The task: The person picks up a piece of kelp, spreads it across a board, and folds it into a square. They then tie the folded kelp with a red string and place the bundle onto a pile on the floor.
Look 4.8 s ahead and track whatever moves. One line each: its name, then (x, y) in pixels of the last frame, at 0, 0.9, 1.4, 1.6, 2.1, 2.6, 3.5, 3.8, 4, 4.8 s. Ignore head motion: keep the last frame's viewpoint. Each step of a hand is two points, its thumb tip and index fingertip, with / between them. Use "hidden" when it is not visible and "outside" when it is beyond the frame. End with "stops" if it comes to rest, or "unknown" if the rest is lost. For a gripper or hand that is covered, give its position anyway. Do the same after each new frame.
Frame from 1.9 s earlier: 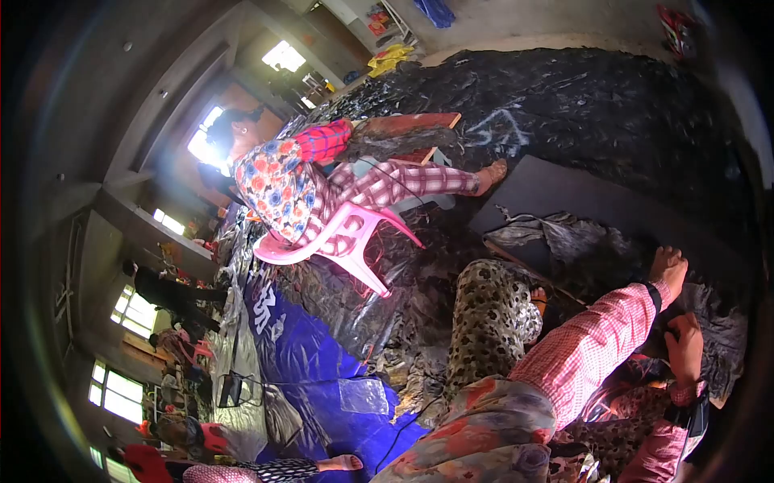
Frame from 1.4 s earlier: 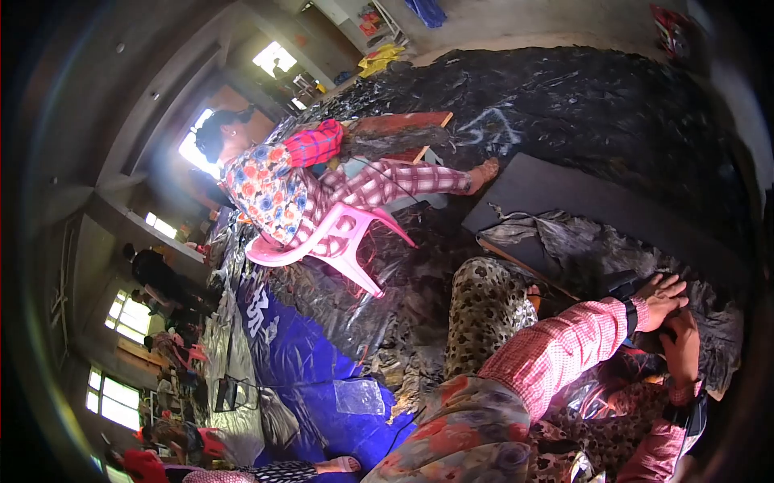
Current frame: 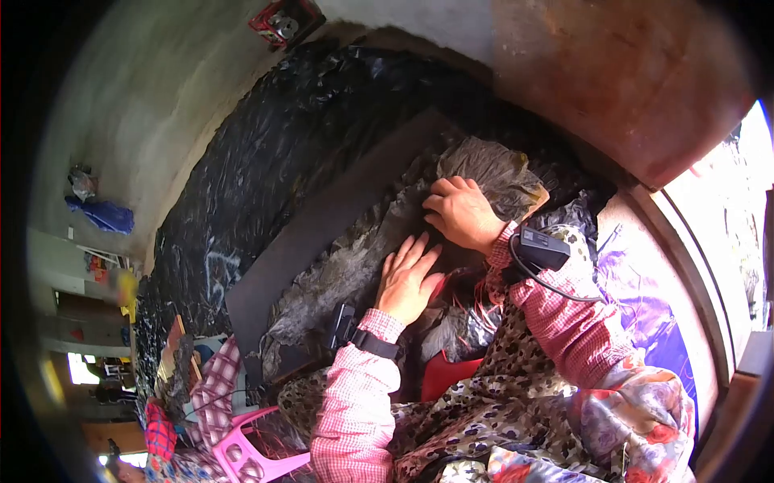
long dark green-brown kelp sheet: (387, 235) (357, 280) (369, 275) (374, 271) (406, 229) (427, 231) (439, 218) (446, 212) (439, 215) (404, 234)
left hand: (438, 277)/(438, 248) (347, 325)/(330, 310) (282, 342)/(271, 328) (282, 343)/(270, 328) (369, 330)/(362, 308) (358, 324)/(360, 309) (349, 323)/(354, 314) (349, 323)/(353, 315) (348, 322)/(352, 314) (323, 286)/(329, 285)
right hand: (432, 219)/(429, 205) (411, 271)/(398, 254) (410, 269)/(397, 253) (410, 270)/(396, 254) (480, 206)/(482, 191) (527, 153)/(491, 177) (505, 148)/(497, 153) (522, 150)/(512, 150) (523, 163)/(519, 160) (465, 214)/(458, 184)

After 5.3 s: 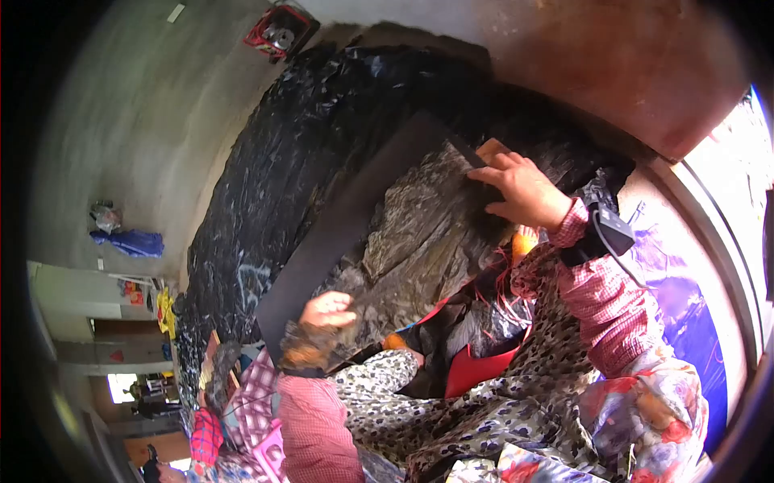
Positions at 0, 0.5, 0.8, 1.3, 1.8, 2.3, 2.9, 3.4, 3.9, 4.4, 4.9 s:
long dark green-brown kelp sheet: (399, 254) (395, 256) (389, 258) (367, 244) (364, 177) (422, 254) (445, 234) (457, 218) (449, 221) (447, 214) (428, 234)
left hand: (352, 319)/(351, 300) (294, 325)/(300, 324) (284, 315)/(287, 308) (210, 253)/(219, 219) (197, 146)/(230, 111) (317, 324)/(321, 324) (421, 187)/(425, 201) (442, 139)/(439, 146) (422, 174)/(416, 165) (429, 258)/(426, 247) (363, 281)/(360, 273)
right hand: (494, 207)/(473, 173) (493, 213)/(479, 184) (469, 242)/(432, 208) (440, 279)/(417, 257) (448, 190)/(439, 170) (506, 199)/(506, 203) (532, 180)/(526, 161) (529, 193)/(527, 177) (546, 188)/(545, 175) (548, 184)/(542, 172) (505, 196)/(503, 180)

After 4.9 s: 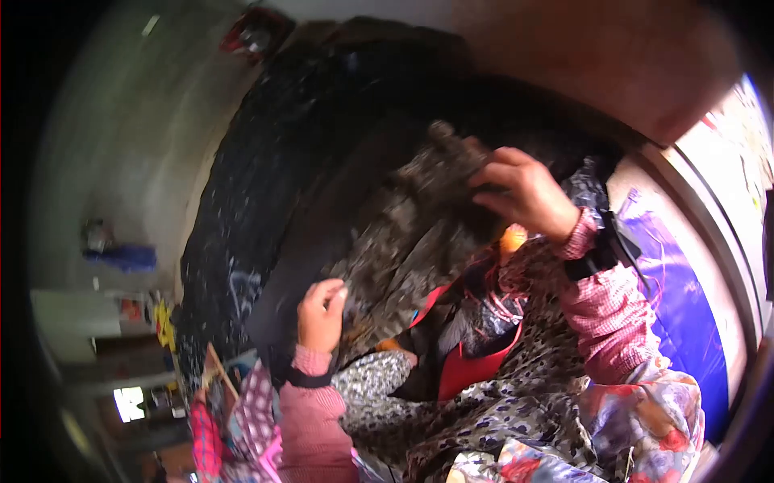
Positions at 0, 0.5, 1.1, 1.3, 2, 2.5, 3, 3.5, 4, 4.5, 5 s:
long dark green-brown kelp sheet: (405, 242) (387, 266) (400, 237) (398, 240) (441, 221) (427, 218) (413, 245) (417, 240) (402, 253) (365, 294) (332, 322)
left hand: (343, 293)/(340, 285) (368, 317)/(353, 306) (361, 338)/(353, 326) (330, 342)/(318, 332) (432, 127)/(422, 127) (329, 146)/(334, 138) (241, 353)/(240, 345) (385, 298)/(383, 293) (384, 332)/(379, 324) (333, 348)/(325, 336) (265, 387)/(260, 382)
right hand: (483, 201)/(479, 184) (456, 205)/(451, 190) (486, 203)/(478, 180) (487, 203)/(479, 181) (489, 187)/(496, 168) (527, 148)/(527, 140) (527, 188)/(519, 174) (536, 194)/(523, 174) (545, 177)/(532, 165) (393, 284)/(380, 277) (384, 288)/(371, 275)

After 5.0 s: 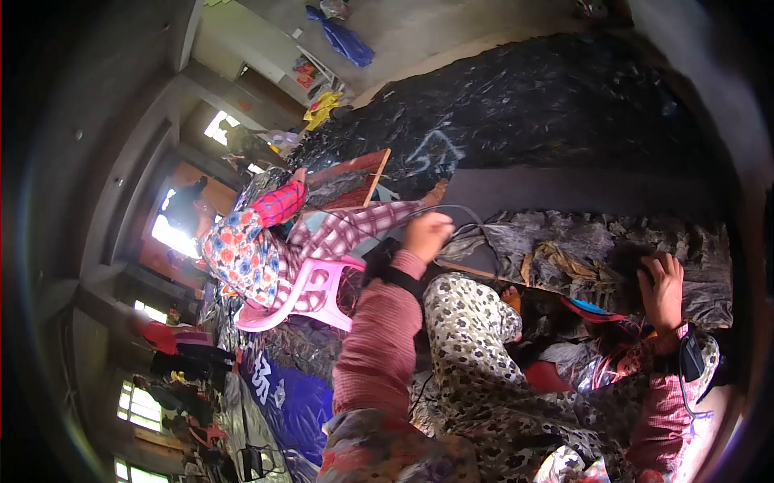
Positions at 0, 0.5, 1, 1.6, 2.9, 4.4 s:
long dark green-brown kelp sheet: (599, 256) (586, 257) (592, 257) (601, 254) (605, 254) (639, 256)
left hand: (449, 229)/(447, 222) (378, 292)/(383, 288) (491, 306)/(495, 297) (500, 308)/(505, 305) (489, 219)/(487, 233) (564, 247)/(573, 233)
right hand: (643, 277)/(646, 261) (609, 286)/(612, 274) (614, 272)/(615, 265) (618, 268)/(618, 259) (602, 286)/(603, 275) (603, 290)/(605, 275)

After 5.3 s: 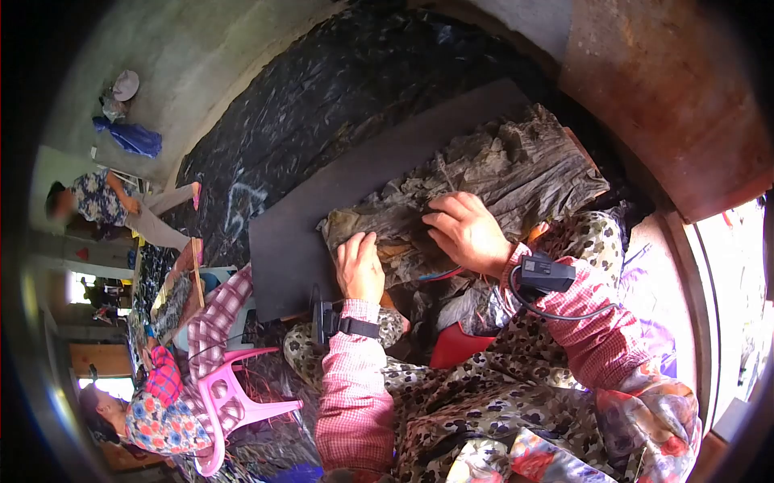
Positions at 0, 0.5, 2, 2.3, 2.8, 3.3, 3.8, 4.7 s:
long dark green-brown kelp sheet: (466, 181) (459, 179) (470, 197) (469, 185) (438, 163) (393, 227) (377, 234) (454, 189)
left hand: (372, 247)/(372, 235) (389, 243)/(388, 233) (396, 248)/(387, 230) (429, 241)/(423, 218) (363, 191)/(404, 190) (351, 229)/(348, 214) (332, 253)/(325, 253) (339, 251)/(325, 249)
right hand: (437, 235)/(430, 219) (445, 217)/(438, 197) (579, 158)/(586, 148) (573, 163)/(580, 158) (418, 214)/(421, 202) (447, 234)/(443, 216) (438, 240)/(431, 220) (591, 144)/(600, 132)

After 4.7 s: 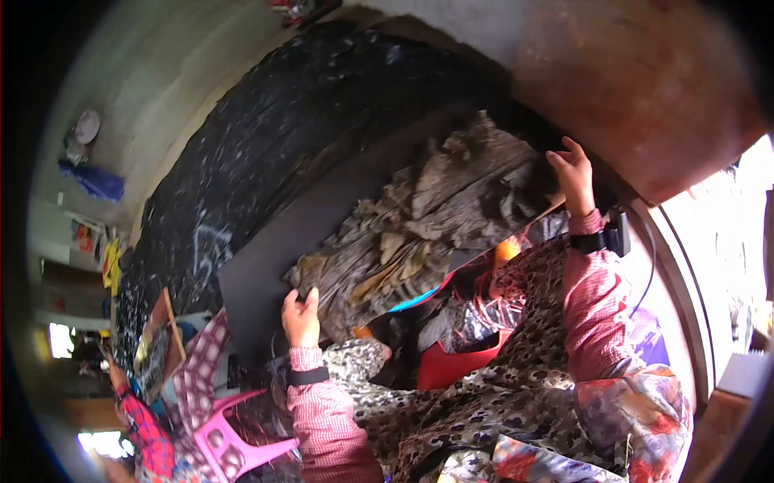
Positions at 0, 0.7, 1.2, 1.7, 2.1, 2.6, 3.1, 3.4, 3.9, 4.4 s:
long dark green-brown kelp sheet: (417, 217) (425, 209) (444, 211) (439, 204) (431, 218) (442, 214) (447, 192) (448, 187) (481, 205) (419, 230)
left hand: (312, 291)/(297, 290) (399, 256)/(392, 236) (388, 256)/(384, 237) (377, 230)/(374, 220) (344, 276)/(342, 261) (330, 282)/(326, 262) (477, 241)/(481, 213) (496, 196)/(499, 183) (472, 150)/(479, 137) (260, 263)/(260, 250)
right hand: (548, 154)/(556, 140) (484, 200)/(484, 188) (528, 169)/(527, 160) (468, 212)/(467, 204) (508, 190)/(508, 177) (537, 184)/(535, 166) (550, 203)/(552, 198) (545, 210)/(549, 200) (550, 208)/(553, 198) (506, 202)/(509, 189)

